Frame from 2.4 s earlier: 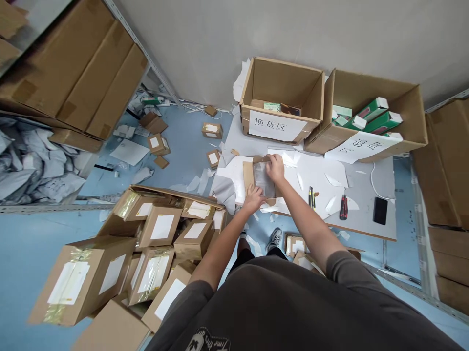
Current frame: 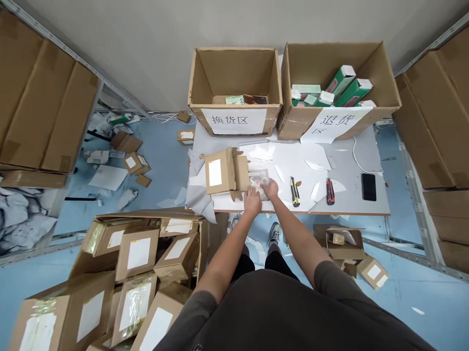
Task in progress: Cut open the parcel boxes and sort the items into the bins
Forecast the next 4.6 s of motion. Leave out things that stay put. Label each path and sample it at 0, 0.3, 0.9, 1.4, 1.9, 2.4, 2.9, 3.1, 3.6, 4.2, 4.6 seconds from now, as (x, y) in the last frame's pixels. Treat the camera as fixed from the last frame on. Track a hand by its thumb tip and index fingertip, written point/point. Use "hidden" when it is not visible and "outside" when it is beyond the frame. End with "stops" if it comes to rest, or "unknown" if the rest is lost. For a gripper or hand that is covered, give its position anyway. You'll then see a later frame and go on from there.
black product box with yellow print: (259, 182) (256, 185) (258, 184) (258, 184) (257, 183) (263, 178) (271, 156) (273, 152) (269, 145) (271, 144) (270, 148)
white foam wrapping sheet: (259, 180) (257, 183) (259, 179) (283, 179) (267, 183) stops
left hand: (259, 200)/(260, 191) (247, 199)/(246, 190) (249, 198)/(248, 189) (254, 196)/(246, 186) (253, 198)/(247, 185) (256, 190)/(248, 179) (273, 188)/(272, 170) (283, 194)/(288, 170) (272, 185)/(281, 171) (272, 182)/(253, 159) (271, 191)/(269, 168)
right hand: (261, 183)/(264, 181) (262, 183)/(269, 178) (262, 187)/(261, 185) (294, 186)/(296, 183) (262, 190)/(267, 187) (264, 186)/(271, 182) (280, 179)/(288, 171) (286, 177)/(295, 169) (290, 185)/(291, 166) (281, 189)/(294, 158) (288, 186)/(301, 164)

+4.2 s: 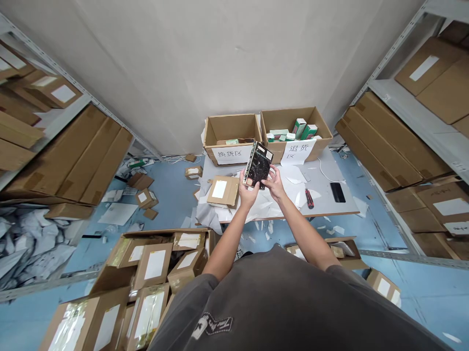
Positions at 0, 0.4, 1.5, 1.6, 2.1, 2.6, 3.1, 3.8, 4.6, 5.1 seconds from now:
black product box with yellow print: (259, 165) (258, 167) (255, 162) (258, 162) (257, 149) (244, 126) (238, 139) stops
white foam wrapping sheet: (262, 198) (262, 198) (262, 198) (262, 198) (262, 198) (262, 198) (262, 198) (266, 196) (254, 194) (236, 183)
left hand: (257, 180)/(245, 168) (258, 186)/(254, 172) (253, 176)/(236, 166) (257, 176)/(239, 165) (258, 167)/(254, 151) (236, 135)/(232, 119) (242, 155)/(239, 143) (268, 199)/(267, 191) (247, 197)/(246, 193) (220, 199)/(219, 187)
right hand: (261, 180)/(268, 165) (266, 179)/(273, 169) (255, 187)/(261, 165) (255, 186)/(263, 163) (265, 167)/(265, 145) (241, 135)/(242, 114) (259, 153)/(261, 139) (277, 196)/(276, 187) (264, 197)/(259, 195) (241, 191)/(234, 189)

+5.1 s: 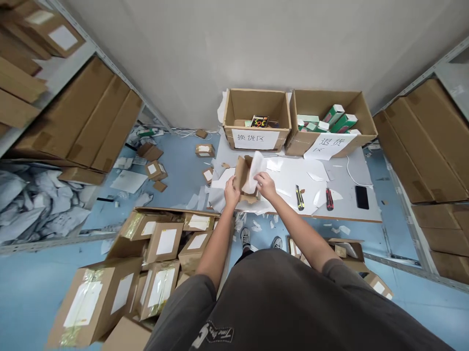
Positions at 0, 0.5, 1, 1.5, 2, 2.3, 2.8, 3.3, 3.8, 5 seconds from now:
small opened cardboard box: (245, 179) (240, 185) (241, 186) (245, 185) (239, 183) (252, 178) (367, 218) outside (421, 320) hidden
white foam wrapping sheet: (254, 173) (246, 181) (243, 182) (246, 183) (240, 185) (252, 181) (357, 215) (458, 327) hidden hidden
left hand: (236, 188)/(236, 176) (235, 195)/(235, 186) (231, 197)/(236, 190) (237, 206)/(243, 196) (230, 199)/(232, 201) (239, 195)/(243, 197) (337, 224)/(340, 229) (441, 317)/(450, 329) (429, 265)/(454, 262) (355, 189)/(360, 178)
right hand: (260, 183)/(253, 180) (249, 190)/(244, 189) (251, 196)/(247, 192) (248, 209)/(249, 195) (243, 204)/(246, 198) (259, 200)/(258, 193) (353, 245)/(353, 238) outside/(458, 350) (455, 305)/outside (371, 199)/(380, 192)

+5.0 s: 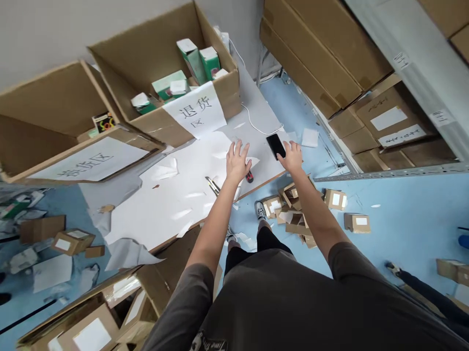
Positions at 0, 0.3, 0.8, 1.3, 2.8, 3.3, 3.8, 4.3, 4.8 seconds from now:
left hand: (250, 161)/(248, 144) (262, 156)/(258, 143) (256, 157)/(254, 146) (257, 156)/(254, 145) (210, 177)/(201, 158) outside outside outside outside
right hand: (277, 155)/(282, 142) (272, 153)/(277, 143) (272, 150)/(274, 143) (279, 150)/(282, 141) (252, 151)/(250, 134) (94, 321)/(52, 325) outside outside outside

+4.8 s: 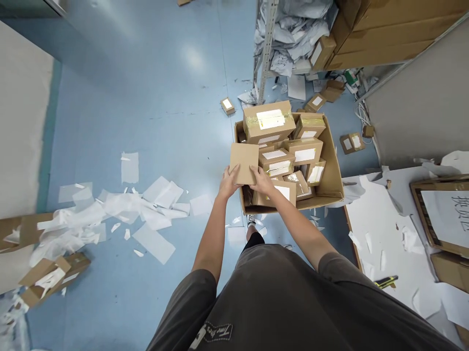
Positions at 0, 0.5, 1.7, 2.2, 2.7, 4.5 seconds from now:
plain-topped brown parcel: (244, 163) (243, 165) (296, 164) (311, 166) (318, 175) (320, 179)
brown parcel with white label: (282, 193) (282, 193) (282, 193) (280, 194) (268, 190) (271, 202)
left hand: (245, 185)/(238, 166) (243, 187)/(236, 165) (289, 163)/(284, 150) (270, 209)/(272, 181) (262, 209)/(256, 184) (265, 190)/(262, 193)
right hand: (251, 186)/(250, 167) (250, 190)/(249, 172) (302, 179)/(305, 154) (318, 178)/(324, 163) (329, 183)/(332, 177) (287, 201)/(284, 192)

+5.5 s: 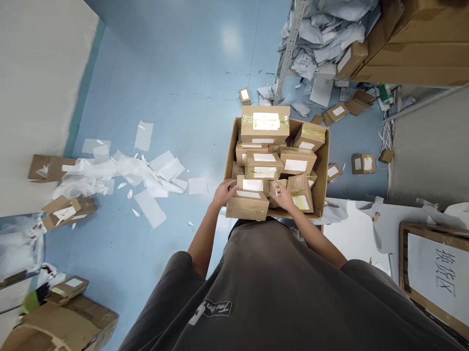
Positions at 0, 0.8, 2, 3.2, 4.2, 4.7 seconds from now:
brown parcel with white label: (247, 206) (256, 198) (256, 198) (256, 198) (256, 198) hidden
small brown parcel with white label: (253, 185) (246, 166) (252, 181) hidden hidden hidden
large parcel with yellow tape and labels: (265, 125) (265, 125) (265, 122) (408, 299) (373, 287) (370, 284)
left hand: (238, 185)/(238, 179) (233, 169)/(229, 159) (255, 136)/(251, 120) (363, 273)/(399, 274) (360, 273)/(370, 265) (367, 263)/(375, 263)
right hand: (271, 191)/(276, 181) (255, 177)/(258, 174) (272, 140)/(274, 121) (369, 299)/(403, 309) (349, 297)/(362, 295) (338, 266)/(353, 274)

